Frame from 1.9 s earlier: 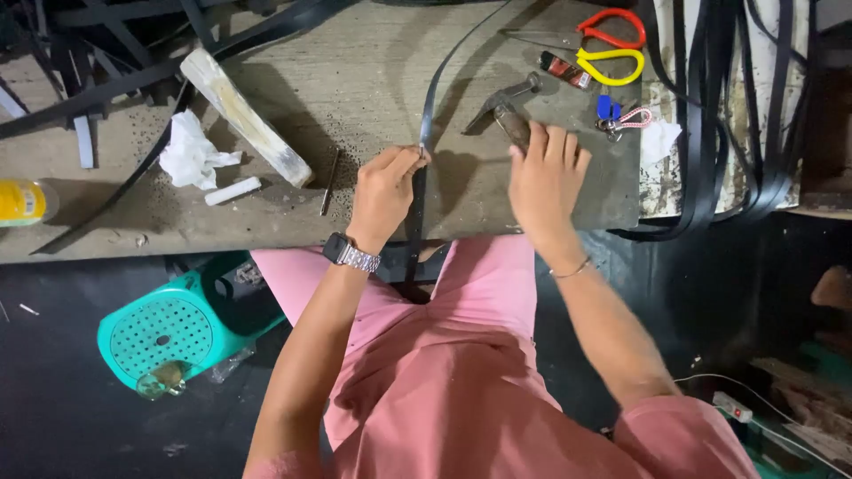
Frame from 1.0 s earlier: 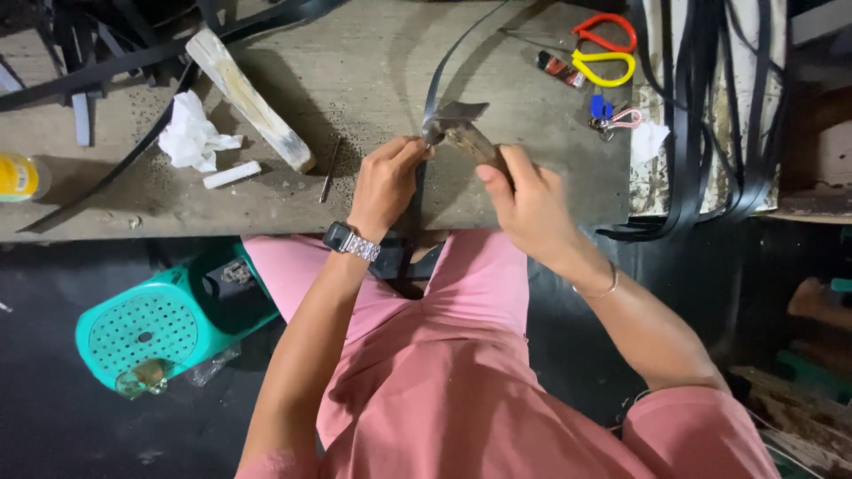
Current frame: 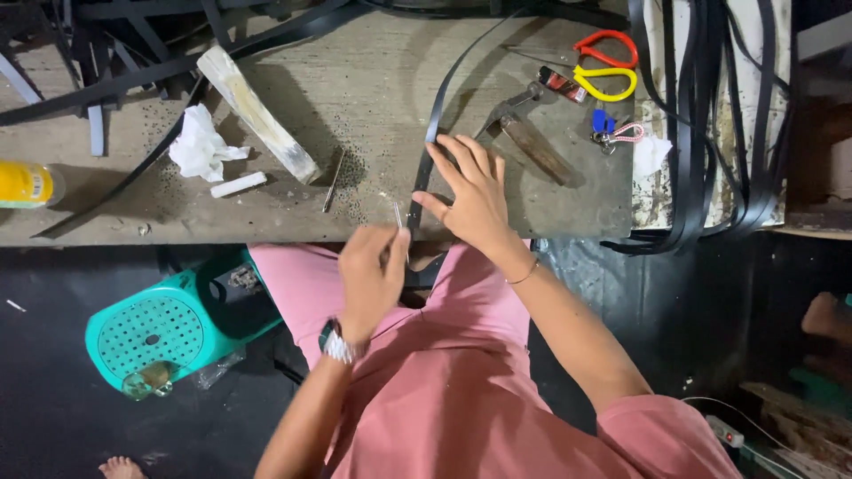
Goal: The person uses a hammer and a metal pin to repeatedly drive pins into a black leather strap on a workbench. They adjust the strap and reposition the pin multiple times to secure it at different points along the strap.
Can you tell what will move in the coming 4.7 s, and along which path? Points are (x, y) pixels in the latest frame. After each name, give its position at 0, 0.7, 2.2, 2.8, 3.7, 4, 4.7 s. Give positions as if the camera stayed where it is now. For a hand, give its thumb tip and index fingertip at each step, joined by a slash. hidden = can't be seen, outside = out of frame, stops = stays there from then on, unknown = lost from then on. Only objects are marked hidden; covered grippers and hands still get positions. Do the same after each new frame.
claw hammer with wooden handle: (523, 134) (523, 134) (523, 134) (523, 134) (494, 170) (501, 192) (513, 142)
silver metal punch pin: (398, 218) (411, 275) (404, 160) (406, 162) (421, 174) stops
black leather strap: (431, 133) (404, 163) (415, 140) stops
left hand: (406, 232)/(406, 243) (410, 288)/(413, 292) (404, 167)/(412, 161) (406, 170)/(415, 166) (408, 178)/(420, 183) (411, 178)/(415, 188) (412, 179)/(419, 181)
right hand: (412, 195)/(427, 146) (400, 216)/(401, 169) (412, 237)/(427, 180) (412, 237)/(420, 171) (486, 201)/(496, 198) (495, 216)/(502, 202) (466, 171)/(475, 144)

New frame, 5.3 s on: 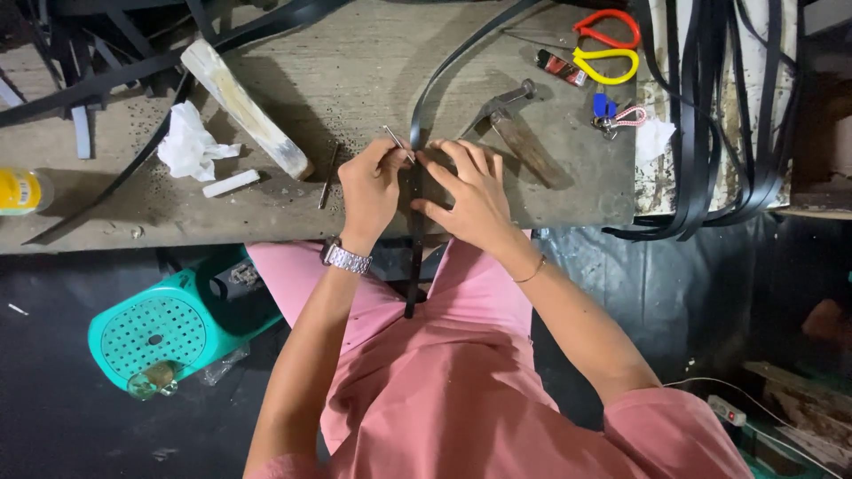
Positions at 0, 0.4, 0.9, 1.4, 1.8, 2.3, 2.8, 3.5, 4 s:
claw hammer with wooden handle: (516, 136) (516, 136) (511, 129) (466, 158) (483, 149) (515, 136) (515, 136) (515, 136) (512, 126)
silver metal punch pin: (398, 142) (404, 144) (422, 154) (422, 153) (419, 150) (416, 147) (403, 125) (408, 128) (418, 133)
black leather strap: (415, 126) (415, 124) (417, 124) (417, 122) (416, 127) (417, 122) (421, 113) stops
left hand: (398, 147)/(405, 149) (403, 151)/(412, 151) (402, 158)/(418, 163) (402, 158)/(417, 161) (408, 157)/(418, 157) (404, 156)/(411, 159) (401, 126)/(412, 130) (403, 133)/(415, 134) (407, 139)/(418, 142)
right hand: (411, 204)/(420, 156) (413, 204)/(419, 154) (511, 147)/(535, 135) (467, 175)/(486, 183) (483, 175)/(493, 156) (411, 182)/(420, 146) (415, 184)/(428, 151) (414, 186)/(429, 154) (505, 140)/(532, 128)

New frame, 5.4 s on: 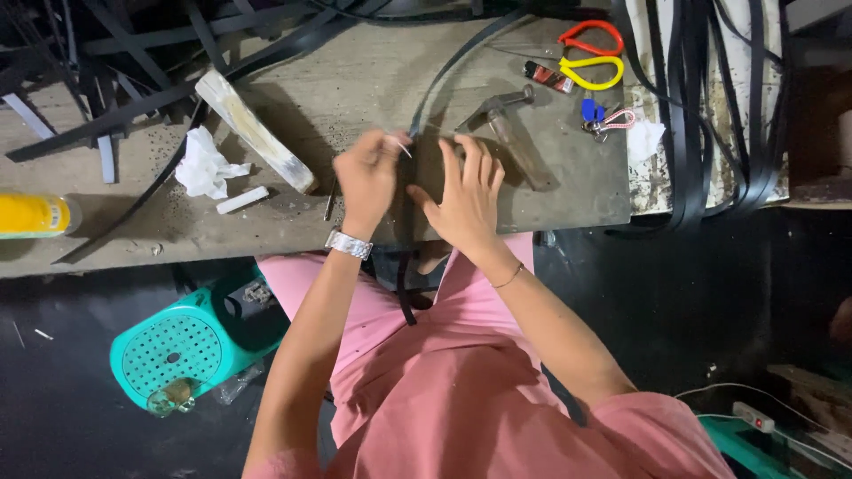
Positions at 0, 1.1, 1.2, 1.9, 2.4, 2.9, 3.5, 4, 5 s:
silver metal punch pin: (402, 146) (373, 296) (371, 296) (417, 279) (376, 257) (355, 169) stops
black leather strap: (417, 125) (402, 181) (402, 173) (431, 159) (451, 152) (430, 135) (430, 138) (434, 139) (424, 156)
left hand: (396, 135)/(405, 143) (376, 297)/(393, 308) (375, 296)/(391, 306) (419, 295)/(419, 296) (383, 255)/(382, 256) (432, 212)/(428, 234) (425, 244)/(442, 237) (426, 247)/(422, 225) (416, 252)/(423, 239)
right hand: (409, 189)/(441, 146) (359, 200)/(355, 151) (375, 269)/(358, 236) (444, 187)/(418, 159) (454, 171)/(442, 134) (434, 151)/(428, 122) (432, 154)/(432, 125) (436, 153)/(439, 122) (444, 220)/(437, 217)

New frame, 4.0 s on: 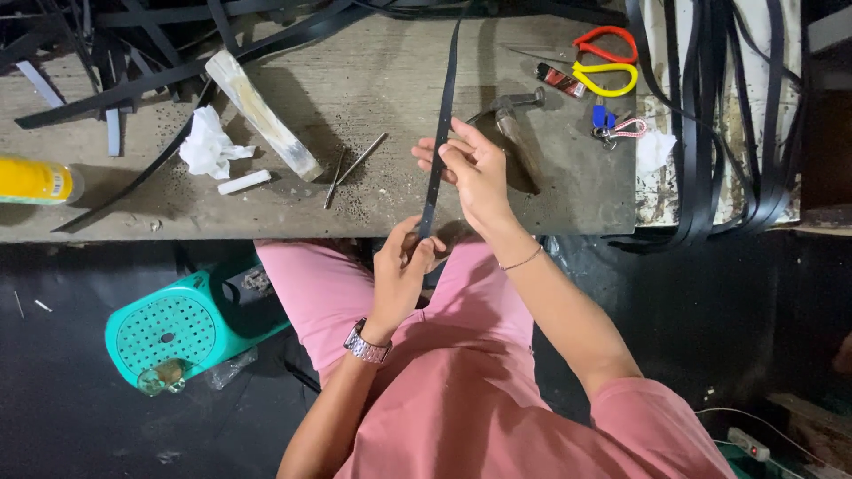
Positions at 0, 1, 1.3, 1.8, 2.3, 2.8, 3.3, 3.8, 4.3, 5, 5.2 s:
black leather strap: (442, 133) (432, 149) (423, 150) (435, 147) (444, 148) (435, 149) (437, 147) (442, 147) (435, 148) (440, 150) (441, 144)
left hand: (426, 242)/(424, 219) (415, 246)/(424, 233) (416, 244)/(422, 227) (417, 248)/(422, 230) (414, 241)/(428, 237) (417, 238)/(425, 231) (419, 236)/(426, 232) (419, 239)/(424, 233) (407, 236)/(421, 223) (400, 274)/(413, 246) (422, 255)/(440, 234)
right hand: (442, 148)/(448, 117) (445, 215)/(439, 212) (430, 229)/(430, 223) (444, 226)/(444, 228) (435, 228)/(434, 228) (429, 228)/(429, 224) (429, 227)/(433, 231) (448, 231)/(452, 234) (444, 226)/(438, 210) (432, 201)/(419, 203) (457, 227)/(450, 240)

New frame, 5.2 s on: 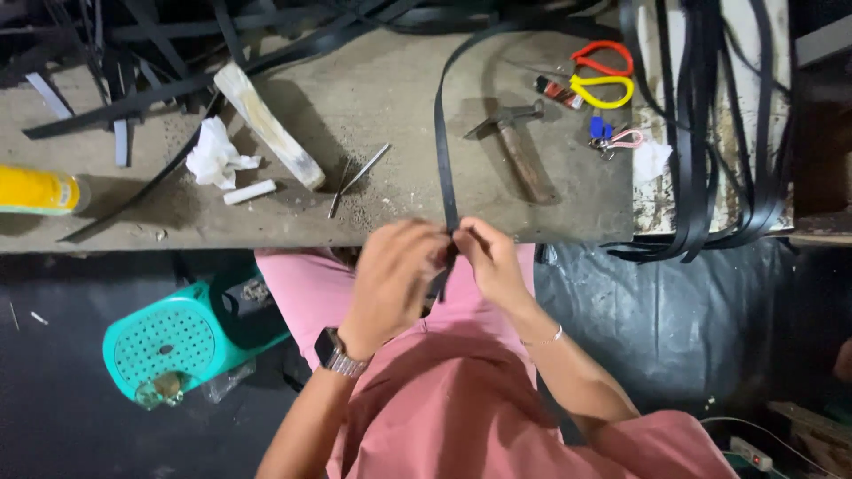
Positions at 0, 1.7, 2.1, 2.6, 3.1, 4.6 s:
black leather strap: (442, 153) outside outside outside hidden hidden
black leather strap: hidden hidden hidden (759, 182) (549, 165) (414, 144)
left hand: (426, 261)/(444, 240) outside (530, 163)/(542, 160) (576, 251)/(593, 250) (520, 261)/(518, 268) (427, 246)/(442, 270)
right hand: (459, 234)/(452, 246) outside (699, 181)/(712, 167) (748, 212)/(735, 212) (525, 223)/(525, 209) (414, 215)/(416, 187)

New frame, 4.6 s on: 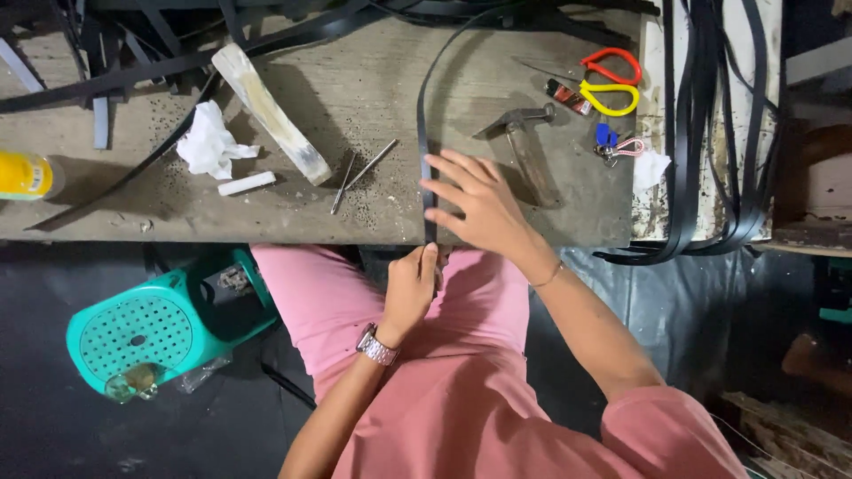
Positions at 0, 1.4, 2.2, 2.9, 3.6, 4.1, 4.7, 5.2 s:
claw hammer with wooden handle: (524, 150) (524, 150) (524, 150) (524, 150) (525, 147) (488, 202) (527, 165) (527, 154)
silver metal punch pin: (371, 164) (412, 184) (419, 180) (422, 178) (437, 195) (434, 192) (438, 195) (433, 189)
left hand: (431, 245)/(444, 269) (404, 173)/(401, 166) (415, 179)/(412, 162) (414, 175)/(416, 161) (427, 194)/(439, 195) (423, 196)/(436, 199) (425, 196)/(438, 199) (426, 190)/(433, 193)
right hand: (422, 214)/(424, 185) (425, 234)/(426, 175) (419, 234)/(428, 170) (419, 233)/(429, 171) (517, 166)/(545, 152) (494, 229)/(507, 228) (527, 180)/(541, 177) (422, 214)/(426, 176)

